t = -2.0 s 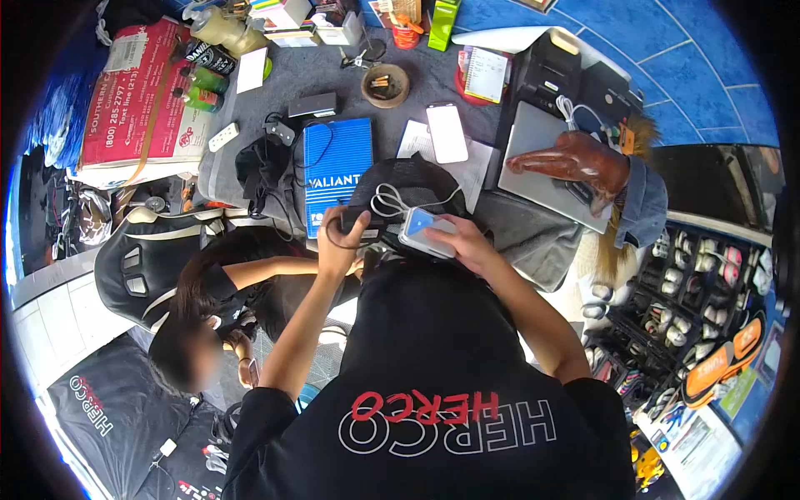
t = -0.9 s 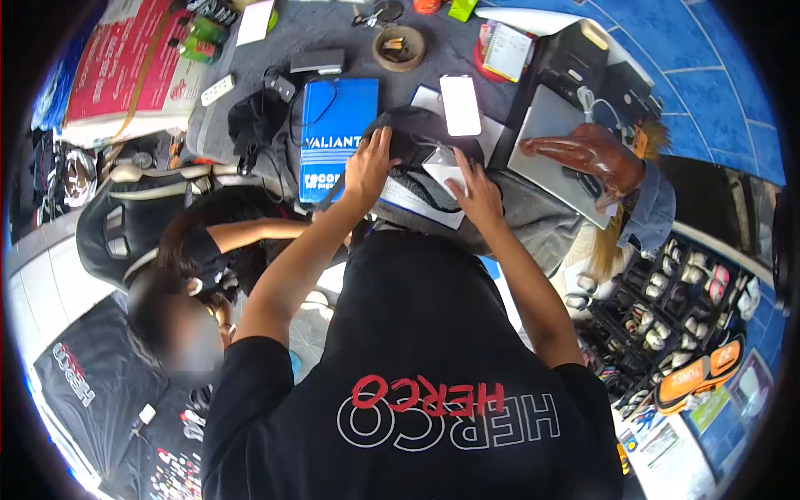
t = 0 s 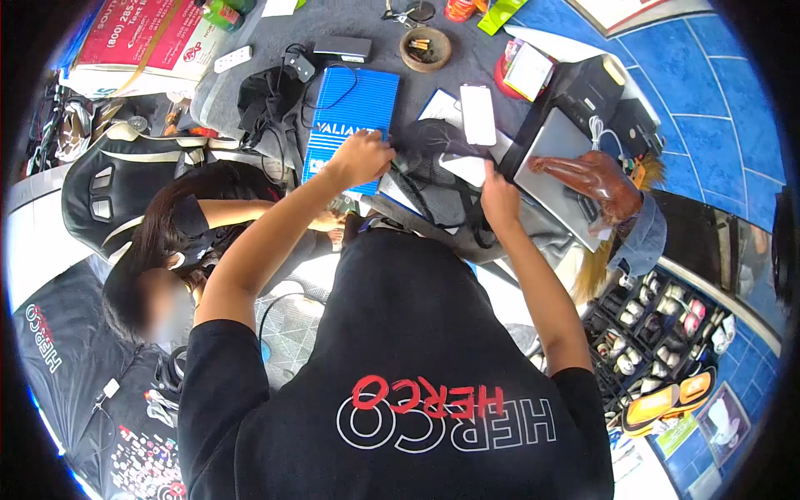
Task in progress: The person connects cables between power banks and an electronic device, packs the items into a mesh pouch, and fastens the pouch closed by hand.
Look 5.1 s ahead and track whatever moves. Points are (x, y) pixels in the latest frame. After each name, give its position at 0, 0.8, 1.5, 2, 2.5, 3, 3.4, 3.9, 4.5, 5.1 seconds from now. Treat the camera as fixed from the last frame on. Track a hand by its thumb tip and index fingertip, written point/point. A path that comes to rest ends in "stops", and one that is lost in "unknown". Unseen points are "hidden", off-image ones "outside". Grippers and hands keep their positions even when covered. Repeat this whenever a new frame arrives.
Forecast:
black cap with mounted camera: (271, 95) (271, 95) (271, 95) (273, 76) (271, 29) (505, 76) (449, 99) (345, 99) (352, 95) (352, 95)
long black camera cable: (335, 92) (335, 92) (335, 92) (335, 92) (335, 92) (305, 129) (301, 130) (245, 54) (294, 47) (294, 47)
short black cable: hidden hidden hidden hidden hidden hidden hidden hidden (484, 176) (505, 167)
left hand: (384, 165)/(398, 152) (386, 135)/(383, 123) (329, 142)/(327, 129) (276, 90)/(261, 90) (306, 52)/(301, 45) (330, 75)/(325, 73) (279, 96)/(279, 95) (147, 19)/(163, 24) (477, 217)/(504, 177) (341, 126)/(345, 123)
right hand: (487, 185)/(490, 165) (471, 193)/(484, 175) (479, 193)/(482, 191) (492, 183)/(490, 197) (394, 90)/(374, 94) (519, 51)/(472, 42) (502, 60)/(471, 61) (373, 120)/(374, 124) (499, 150)/(458, 156) (555, 141)/(543, 143)

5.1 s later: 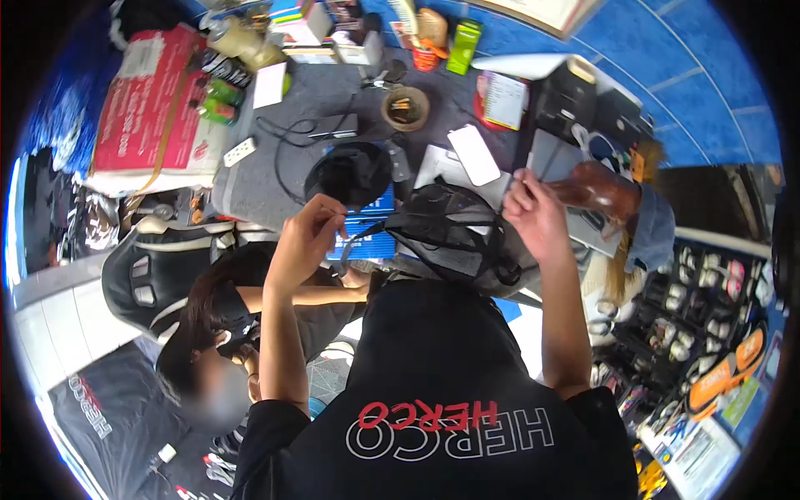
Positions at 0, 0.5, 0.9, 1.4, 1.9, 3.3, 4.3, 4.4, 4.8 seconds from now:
black mesh pouch: (448, 227) (448, 227) (448, 227) (448, 227) (448, 227) (468, 233) (455, 228) stops
long black camera cable: (290, 135) (290, 135) (290, 135) (290, 135) (295, 138) (373, 215) (353, 213) stops
short black cable: (500, 206) (513, 200) (445, 223) (502, 150) (488, 128) (480, 100) stops
left hand: (340, 215)/(343, 212) (328, 171)/(327, 169) (418, 141)/(421, 145) (360, 106)/(346, 91) (314, 116)/(322, 126) (469, 224)/(481, 206) (437, 227)/(418, 208) (439, 214)/(429, 214) (440, 222)/(420, 208)
right hand: (533, 173)/(521, 179) (531, 155)/(514, 170) (458, 153)/(441, 160) (480, 126)/(472, 134) (488, 137)/(489, 135) (514, 266)/(511, 265) (478, 237)/(474, 237) (480, 238)/(477, 239) (486, 240)/(483, 238)

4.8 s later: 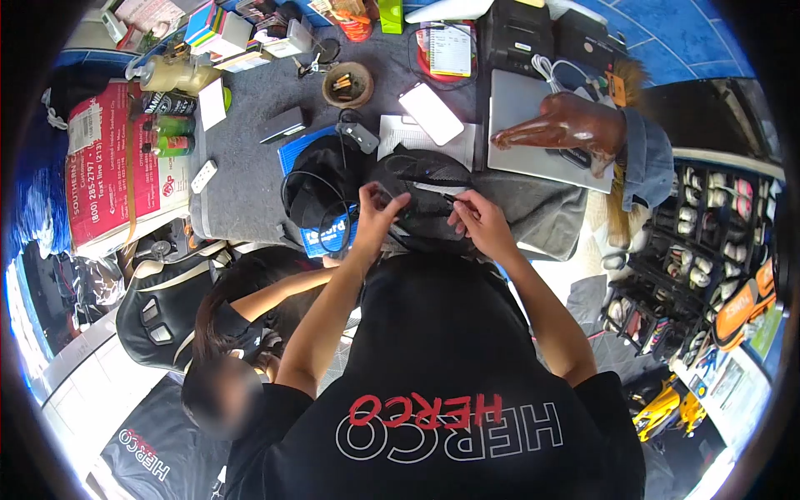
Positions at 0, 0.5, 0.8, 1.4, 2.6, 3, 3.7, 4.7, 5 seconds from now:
black electronic device: (392, 200) (404, 198) (414, 200) (420, 211) (431, 201) (433, 201) (455, 227) (452, 220) (451, 221)
left hand: (404, 196)/(383, 185) (412, 220)/(397, 171) (413, 221)/(418, 172) (413, 228)/(420, 181) (421, 225)/(431, 177) (427, 223)/(404, 174) (423, 241)/(422, 235) (404, 187)/(400, 183) (405, 186)/(399, 180)
right hand: (457, 204)/(455, 202) (450, 200)/(452, 194) (445, 200)/(449, 194) (448, 201)/(453, 198) (442, 199)/(455, 193) (451, 222)/(456, 199) (469, 247)/(466, 215) (460, 235)/(460, 205) (458, 237)/(460, 213)

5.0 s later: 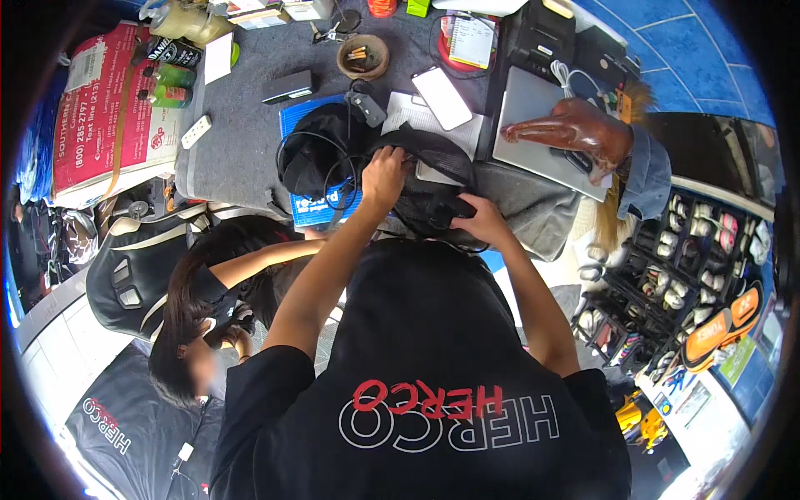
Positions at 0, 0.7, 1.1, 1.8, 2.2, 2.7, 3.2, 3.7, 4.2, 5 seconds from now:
black electronic device: (448, 206) (409, 177) (396, 151) (407, 169) (423, 177) (420, 188) (420, 177) (423, 169) hidden hidden
long black camera cable: (319, 169) (302, 157) (296, 157) (268, 172) (291, 163) stops
left hand: (407, 164)/(402, 158) (358, 155)/(351, 148) (342, 163)/(338, 160) (332, 156)/(336, 146) (376, 189)/(372, 182) (363, 153)/(356, 149) (362, 169)/(364, 158) (349, 183)/(354, 167) (366, 182)/(376, 168) (394, 190)/(387, 169)
right hand: (453, 222)/(456, 200) (417, 180)/(412, 181) (411, 160)/(405, 165) (416, 186)/(410, 193) (442, 185)/(439, 189) (426, 197)/(423, 210) (434, 196)/(421, 200) (453, 175)/(449, 183) (405, 174)/(400, 174) (448, 183)/(460, 169)

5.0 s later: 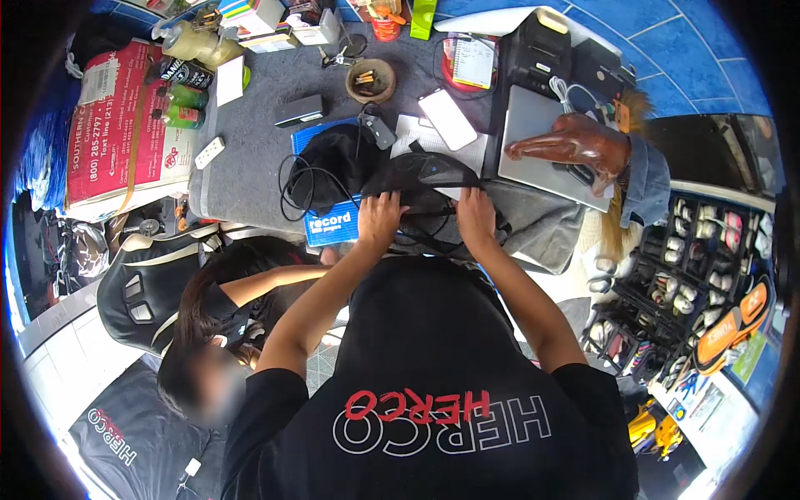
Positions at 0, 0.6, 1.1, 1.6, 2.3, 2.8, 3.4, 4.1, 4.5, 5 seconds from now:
left hand: (405, 210)/(397, 190) (385, 221)/(385, 210) (372, 213)/(365, 194) (369, 212)/(361, 213) (366, 217)/(368, 215) (378, 206)/(370, 196) (425, 201)/(424, 186) (431, 193)/(430, 187) (442, 195)/(446, 188) (443, 198)/(446, 192)
right hand: (456, 202)/(467, 187) (467, 248)/(464, 236) (471, 225)/(472, 219) (389, 233)/(390, 223) (379, 209)/(377, 202) (384, 177)/(390, 177) (472, 189)/(477, 194) (479, 206)/(482, 212) (457, 223)/(461, 202) (454, 218)/(457, 205)

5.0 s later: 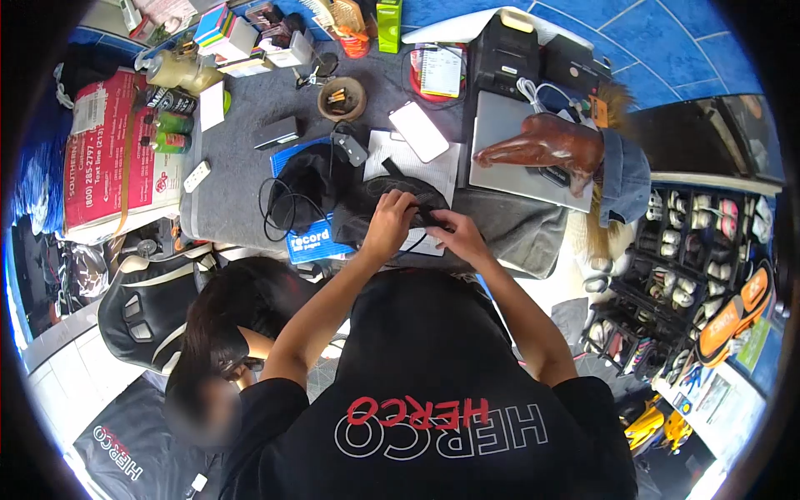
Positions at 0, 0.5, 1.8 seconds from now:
left hand: (413, 211)/(416, 205) (416, 213)/(416, 208) (332, 186)/(331, 182)
right hand: (429, 230)/(432, 217) (442, 223)/(448, 222) (408, 173)/(422, 142)

